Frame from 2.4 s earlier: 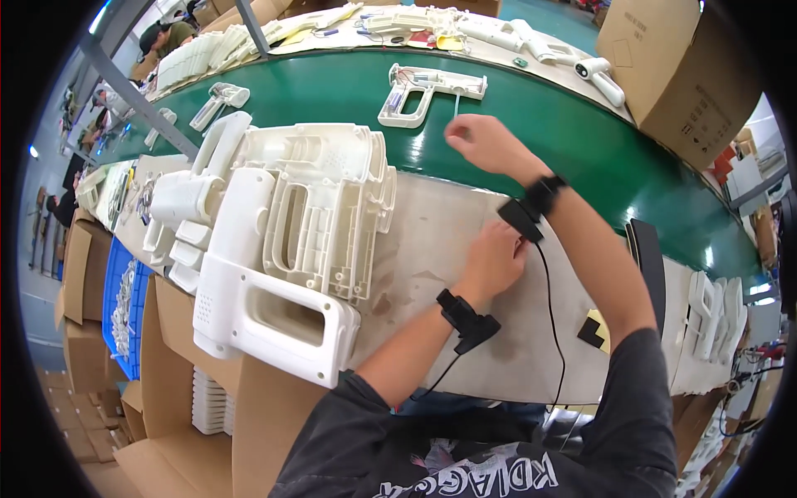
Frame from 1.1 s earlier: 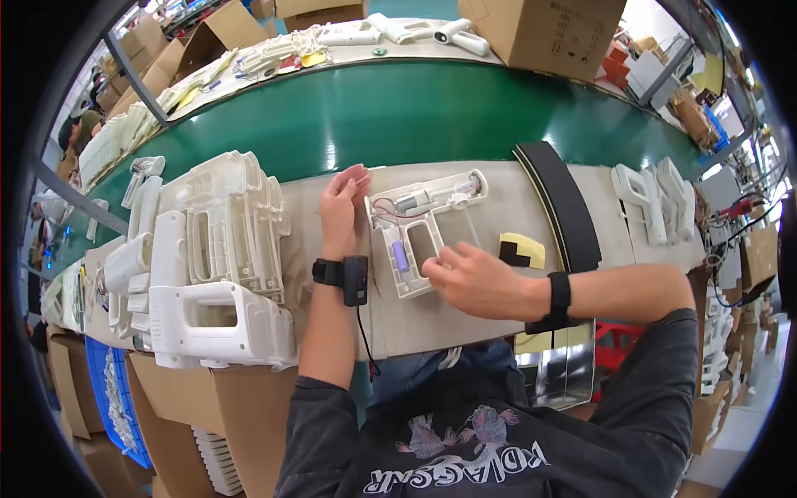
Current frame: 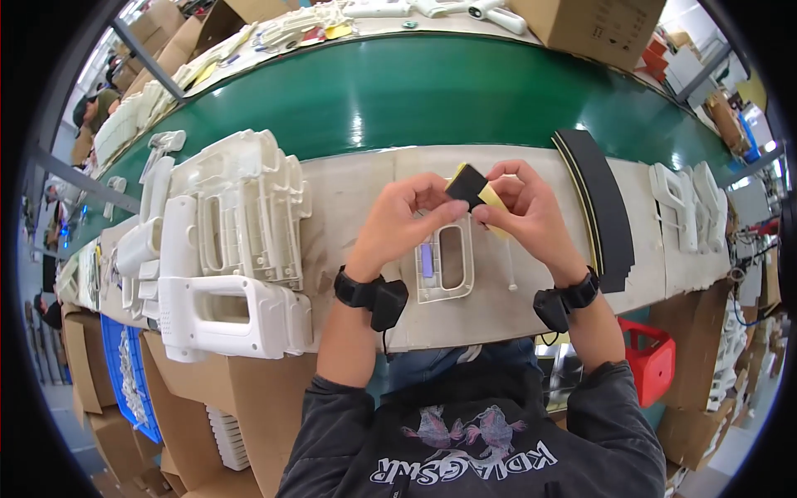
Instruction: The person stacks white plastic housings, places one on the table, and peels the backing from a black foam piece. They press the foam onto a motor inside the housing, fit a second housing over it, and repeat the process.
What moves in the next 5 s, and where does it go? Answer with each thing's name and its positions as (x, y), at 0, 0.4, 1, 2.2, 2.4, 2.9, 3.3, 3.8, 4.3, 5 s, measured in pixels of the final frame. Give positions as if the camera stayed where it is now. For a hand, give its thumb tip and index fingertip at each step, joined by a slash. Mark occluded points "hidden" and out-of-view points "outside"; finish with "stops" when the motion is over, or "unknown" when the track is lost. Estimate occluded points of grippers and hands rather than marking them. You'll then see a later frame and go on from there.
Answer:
white housing cover half: (202, 296) (202, 296) (202, 296) (202, 296) (202, 296) (202, 296) (202, 296) (202, 296) (201, 285) (448, 230)
yellow backing paper: (486, 199) (453, 198) (448, 211) (432, 174) (435, 171) (402, 145) (441, 157) (550, 253) (539, 269) (573, 213)
black foam piece: hidden hidden hidden (438, 179) (455, 163) (428, 260) (427, 258) (427, 258) (427, 258) hidden
black foam piece: (476, 197) (446, 164) (450, 184) hidden hidden (456, 195) (456, 195) (456, 195) (456, 195) hidden
black foam piece: (460, 187) (429, 173) (440, 197) (410, 166) (421, 170) (375, 152) (420, 160) (551, 248) (527, 274) (566, 194)
left hand: (455, 208)/(455, 197) (433, 188)/(428, 170) (441, 211)/(437, 190) (418, 168)/(410, 165) (428, 175)/(420, 169) (380, 144)/(378, 149) (431, 168)/(424, 159) (366, 348)/(355, 322) (192, 293)/(145, 263) (433, 246)/(424, 179)
right hand: (480, 213)/(485, 179) (447, 188)/(442, 157) (460, 198)/(445, 177) (445, 191)/(443, 158) (455, 181)/(449, 160) (464, 258)/(421, 253) (480, 210)/(469, 170) (557, 262)/(549, 228) (558, 286)/(546, 247) (585, 234)/(578, 220)

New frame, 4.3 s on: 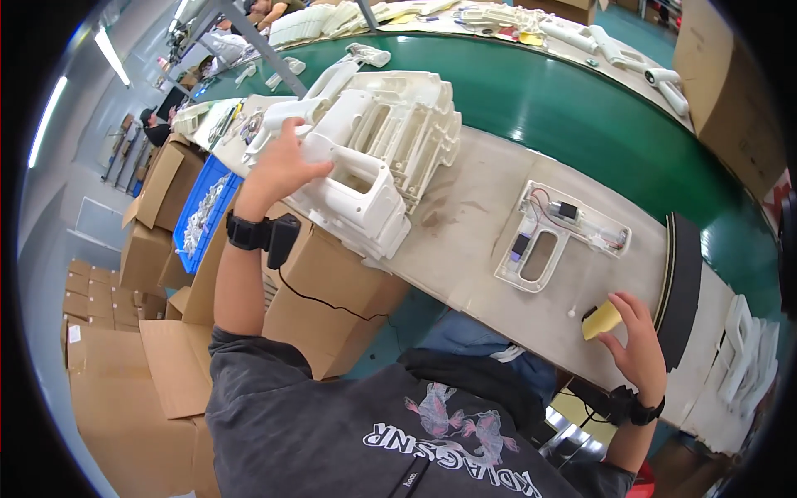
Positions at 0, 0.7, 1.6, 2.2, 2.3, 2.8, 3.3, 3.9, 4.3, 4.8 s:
white housing cover half: (334, 162) (550, 229) (564, 220) stops
yellow backing paper: (600, 320) (656, 288) (629, 270) stops
black foam piece: (589, 314) (655, 263) (632, 282) stops
left hand: (326, 160)/(299, 121) (532, 230)/(550, 175) (549, 222)/(573, 178) (549, 224)/(575, 188) stops
right hand: (607, 339)/(617, 296) (653, 307)/(653, 289) (619, 248)/(624, 210) stops

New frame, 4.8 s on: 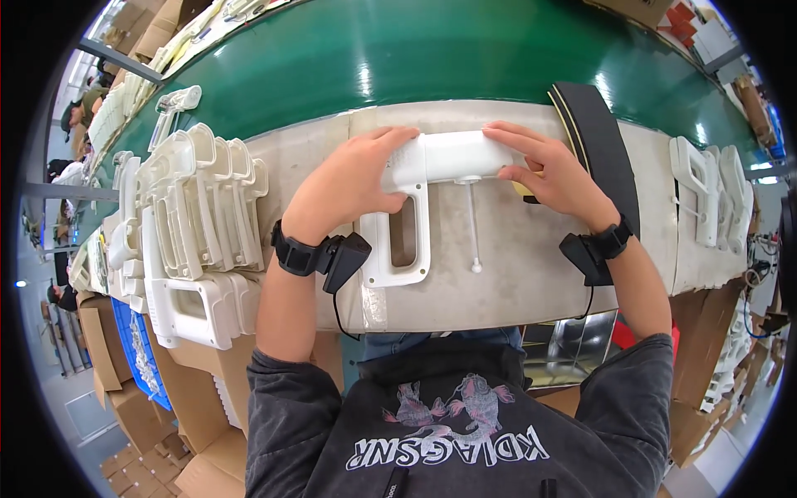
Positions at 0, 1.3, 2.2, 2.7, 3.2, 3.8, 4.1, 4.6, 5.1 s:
white housing half with motor and battery: hidden (444, 179) (467, 343) (659, 227) hidden hidden hidden hidden hidden
white housing cover half: (420, 174) (416, 170) (474, 305) (656, 208) (711, 185) (713, 183) (708, 185) (706, 193) (713, 194)
yellow backing paper: (523, 190) (524, 180) (573, 312) (680, 316) (702, 246) (704, 241) (699, 252) (694, 247) (692, 271)
black foam piece: (532, 199) (536, 194) (639, 280) (674, 319) (702, 239) (701, 237) (695, 248) (690, 243) (690, 262)
left hand: (398, 194)/(414, 131) (399, 198)/(411, 133) (422, 341)/(448, 278) (425, 251)/(435, 192) (467, 184)/(482, 155) (447, 178)/(455, 154) (431, 166)/(437, 151) (432, 174)/(437, 161) (426, 171)/(431, 161)
right hand: (502, 175)/(487, 128) (495, 173)/(479, 124) (526, 331)/(527, 273) (715, 280)/(699, 259) (730, 230)/(717, 221) (729, 233)/(711, 234) (719, 239)/(707, 244) (718, 237)/(705, 239) (719, 263)/(714, 255)

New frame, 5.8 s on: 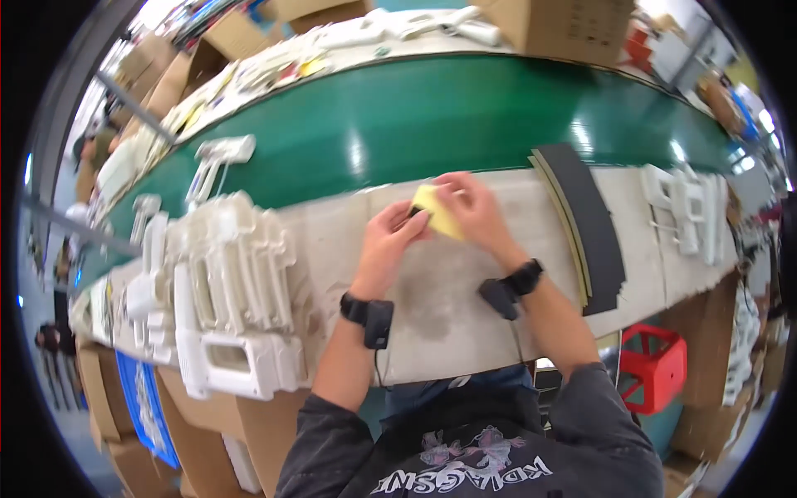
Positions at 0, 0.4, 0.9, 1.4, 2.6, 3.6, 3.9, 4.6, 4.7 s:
yellow backing paper: (438, 212) (438, 212) (436, 217) (438, 212) (616, 461) hidden hidden hidden hidden
black foam piece: (416, 213) (416, 209) (412, 207) (419, 210) (392, 206) (428, 212) (421, 213) (433, 207) (433, 205)
left hand: (423, 213)/(423, 200) (423, 218)/(413, 199) (415, 210)/(411, 199) (421, 210)/(415, 200) (390, 201)/(389, 192) (416, 204)/(422, 204) (409, 203)/(416, 202) (423, 204)/(428, 202) (425, 205)/(429, 201)
right hand: (442, 190)/(438, 185) (437, 197)/(433, 187) (430, 207)/(427, 204) (438, 195)/(433, 199) (624, 454)/(622, 453) (444, 177)/(433, 175) (442, 198)/(435, 184) (431, 213)/(426, 196) (433, 210)/(428, 196)

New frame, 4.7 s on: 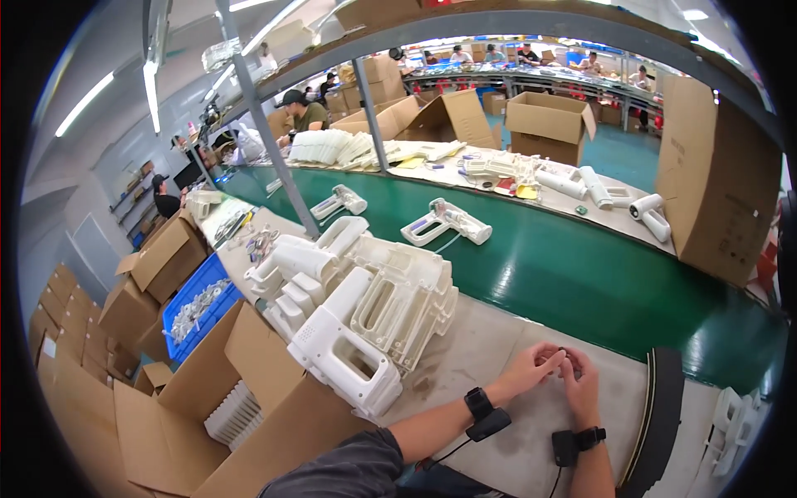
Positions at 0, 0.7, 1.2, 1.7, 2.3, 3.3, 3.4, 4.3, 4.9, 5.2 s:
black foam piece: (564, 356) (547, 356) (555, 348) (546, 349) (545, 348) (556, 353) (553, 354) stops
left hand: (561, 353)/(563, 352) (542, 346)/(549, 355) (547, 346)/(551, 345) (541, 345)/(545, 341) (541, 343)/(546, 340) (544, 347)/(550, 343) (551, 349)/(557, 345) (551, 350)/(561, 349) stops
right hand: (562, 360)/(564, 348) (546, 365)/(556, 343) (551, 356)/(557, 348) (543, 361)/(549, 352) (542, 360)/(549, 354) (544, 364)/(550, 354) (549, 366)/(556, 355) stops

